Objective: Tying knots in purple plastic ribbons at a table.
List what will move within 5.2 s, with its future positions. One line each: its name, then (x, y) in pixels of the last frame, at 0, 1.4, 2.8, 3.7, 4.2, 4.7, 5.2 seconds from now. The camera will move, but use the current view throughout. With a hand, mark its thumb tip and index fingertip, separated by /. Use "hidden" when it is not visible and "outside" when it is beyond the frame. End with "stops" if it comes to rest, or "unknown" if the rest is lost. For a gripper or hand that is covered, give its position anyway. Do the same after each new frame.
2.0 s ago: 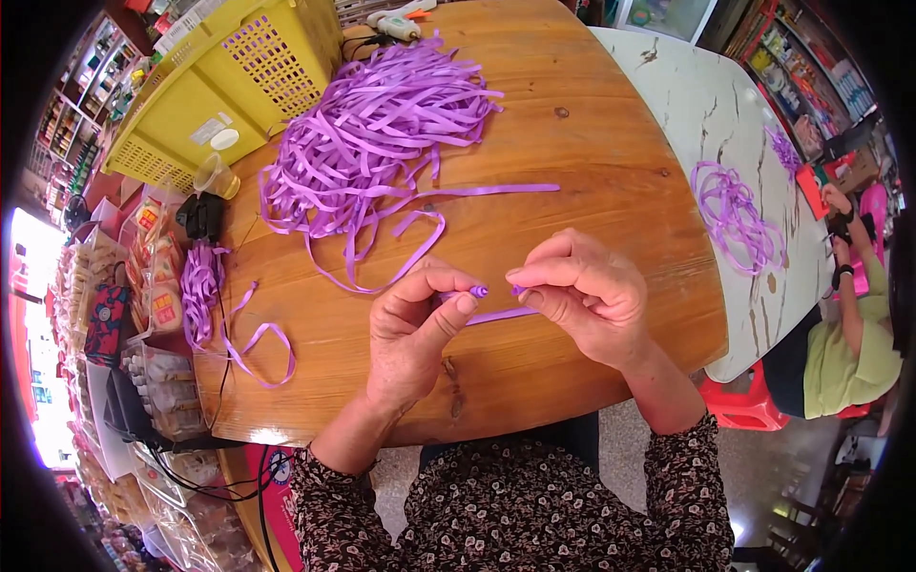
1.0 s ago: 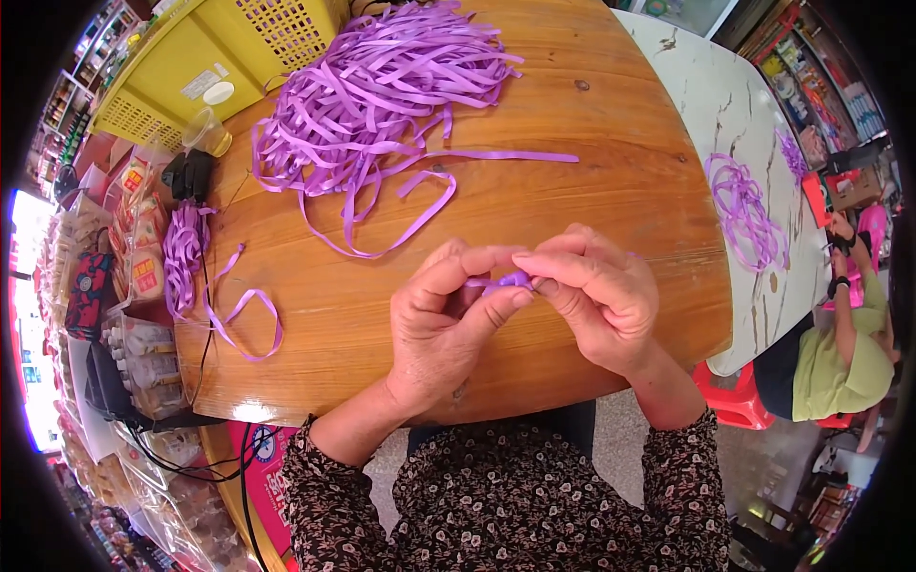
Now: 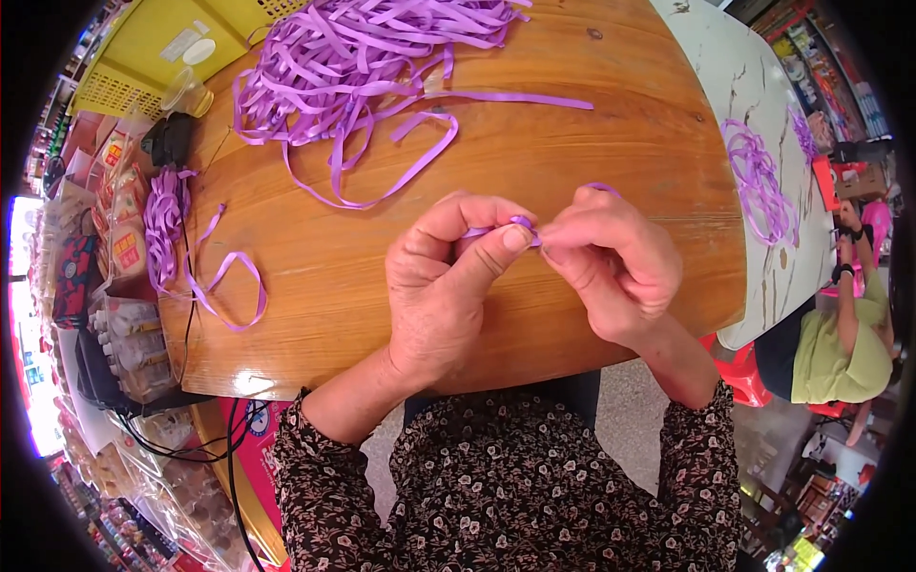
purple ribbon with clasp ends: (525, 229) (539, 260) (553, 252) (549, 277) (547, 246) (546, 171) (471, 179)
left hand: (521, 242)/(525, 223) (517, 254)/(517, 251) (520, 240)/(526, 226) (526, 182)/(530, 147) (475, 150)/(490, 124) (382, 46)/(411, 30) outside
right hand: (553, 253)/(552, 239) (534, 270)/(541, 241) (559, 218)/(554, 191) (558, 225)/(565, 198) (566, 208)/(558, 189) (561, 224)/(565, 210) (400, 278)/(410, 244)

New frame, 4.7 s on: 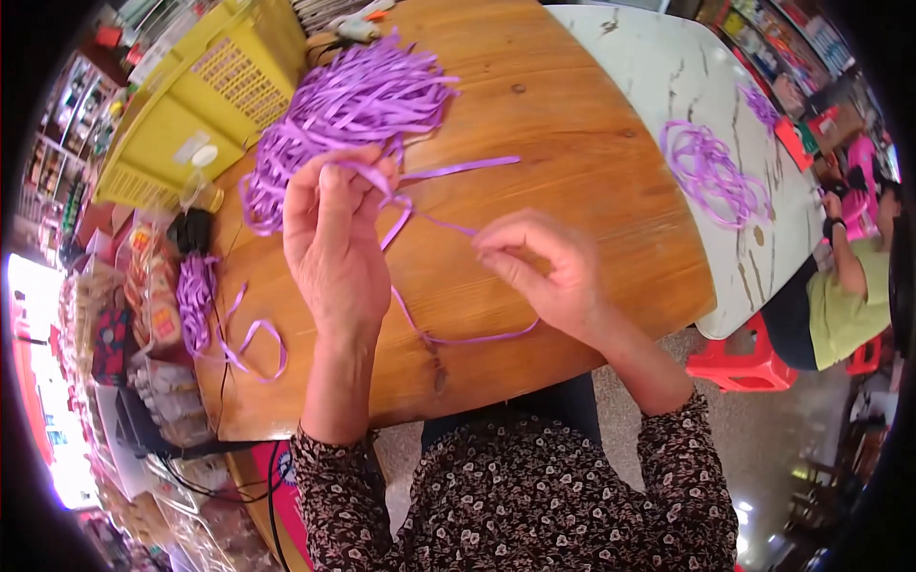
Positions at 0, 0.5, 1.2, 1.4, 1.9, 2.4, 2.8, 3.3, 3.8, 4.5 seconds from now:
purple ribbon with clasp ends: (455, 229) (409, 245) (397, 277) (421, 274) (416, 274) (405, 262) (406, 261) (409, 262) (410, 262) (397, 264)
left hand: (327, 169)/(343, 153) (291, 143)/(313, 125) (298, 180)/(313, 169) (357, 226)/(364, 212) (399, 282)/(398, 257) (412, 295)/(415, 273) (410, 294)/(413, 275) (407, 290)/(415, 271) (419, 299)/(420, 271) (419, 302)/(413, 287)
right hand: (485, 264)/(485, 253) (386, 326)/(389, 299) (468, 337)/(461, 319) (433, 353)/(422, 330) (439, 303)/(440, 291) (429, 289)/(419, 271) (432, 291)/(422, 270) (435, 290)/(426, 270) (435, 291)/(421, 276) (432, 297)/(419, 283)

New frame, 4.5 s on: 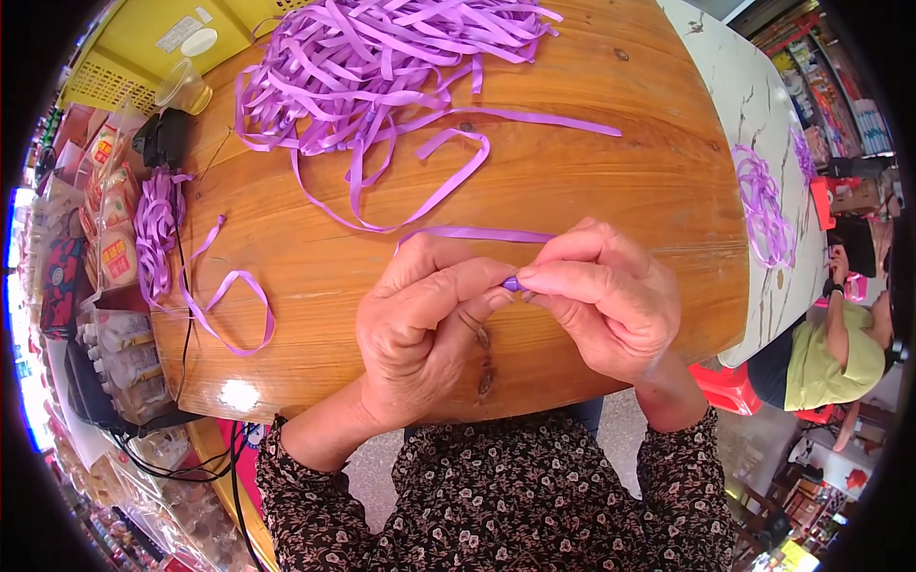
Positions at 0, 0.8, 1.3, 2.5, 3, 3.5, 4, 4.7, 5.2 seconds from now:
purple ribbon with clasp ends: (487, 235) (483, 233) (489, 238) (485, 226) (500, 226) (507, 223) (644, 173) hidden hidden
left hand: (502, 292)/(507, 273) (511, 315)/(519, 306) (492, 275)/(506, 267) (515, 306)/(515, 294) (512, 314)/(517, 303) (521, 298)/(529, 281) (453, 249)/(454, 212) (481, 254)/(487, 245) (501, 268)/(498, 247)
right hand: (530, 293)/(531, 276) (523, 319)/(531, 297) (514, 288)/(511, 228) (546, 294)/(543, 279) (538, 310)/(544, 303) (534, 310)/(540, 268) (723, 212)/(729, 190) (650, 138)/(650, 116) (439, 81)/(431, 77)

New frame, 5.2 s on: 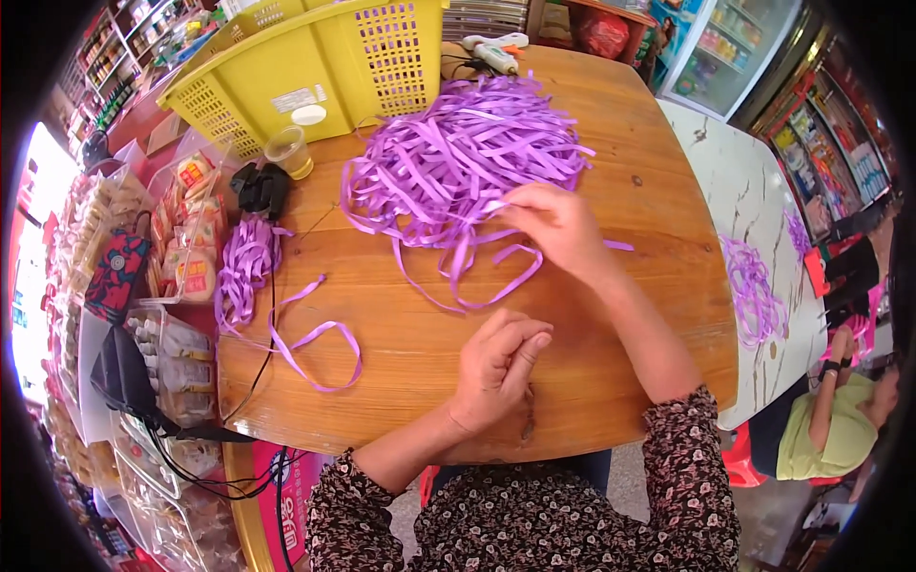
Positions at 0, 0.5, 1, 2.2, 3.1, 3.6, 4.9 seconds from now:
purple ribbon strip: (484, 214) (583, 297) (586, 300) (507, 324) (532, 316) (524, 315) (532, 316)
left hand: (542, 341)/(542, 326) (577, 320)/(575, 274) (457, 297)/(459, 278) (607, 323)/(612, 315) (586, 323)/(590, 313) (594, 317)/(601, 314) (599, 316)/(598, 317)
right hand: (507, 210)/(501, 206) (600, 289)/(592, 275) (698, 295)/(694, 287) (627, 337)/(626, 330) (604, 325)/(604, 303) (607, 325)/(599, 302) (622, 319)/(624, 298)

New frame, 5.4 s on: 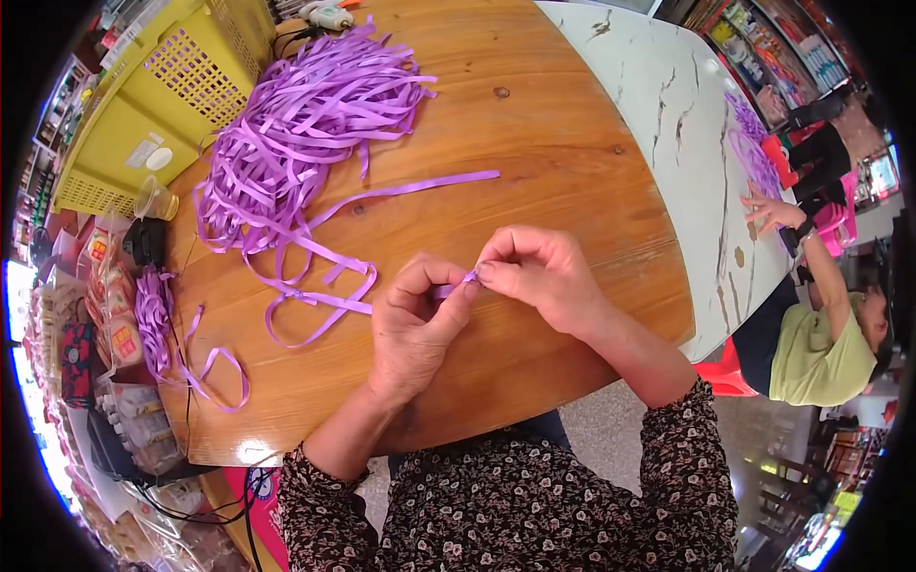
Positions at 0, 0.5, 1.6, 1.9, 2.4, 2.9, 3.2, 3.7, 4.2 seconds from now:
purple ribbon strip: (358, 306) (362, 301) (369, 304) (366, 303) (366, 299) (377, 301) (367, 303) stops
left hand: (473, 287)/(469, 284) (473, 293)/(470, 283) (461, 285)/(468, 276) (453, 281)/(460, 269) (453, 283)/(460, 270) (447, 288)/(456, 278) (437, 282)/(443, 276) (438, 281)/(449, 280) (444, 288)/(455, 281)
right hand: (484, 273)/(481, 273) (493, 272)/(486, 272) (490, 265)/(481, 269) (481, 275)/(477, 260) (486, 279)/(482, 268) (472, 291)/(482, 283) (466, 293)/(473, 285) (476, 300)/(484, 292) (471, 294)/(486, 291)

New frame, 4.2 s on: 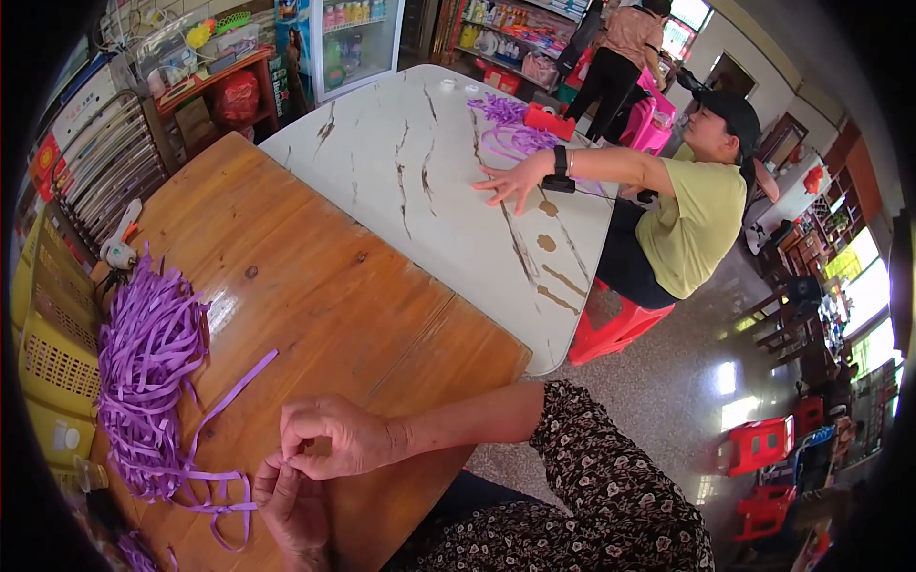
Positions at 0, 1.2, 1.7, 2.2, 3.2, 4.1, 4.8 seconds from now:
purple ribbon strip: (243, 506) (247, 506) (228, 491) (219, 478) (228, 475) (227, 477) (239, 501)
left hand: (285, 465)/(290, 455) (296, 455)/(291, 448) (273, 458)/(270, 459) (275, 453)/(272, 455) (270, 463)/(266, 454) (276, 454)/(282, 451) (280, 452)/(288, 450)
right hand: (297, 463)/(304, 457) (306, 457)/(281, 445) (311, 418)/(303, 413) (306, 419)/(278, 403) (290, 467)/(269, 460) (289, 458)/(296, 447) (301, 446)/(285, 443)

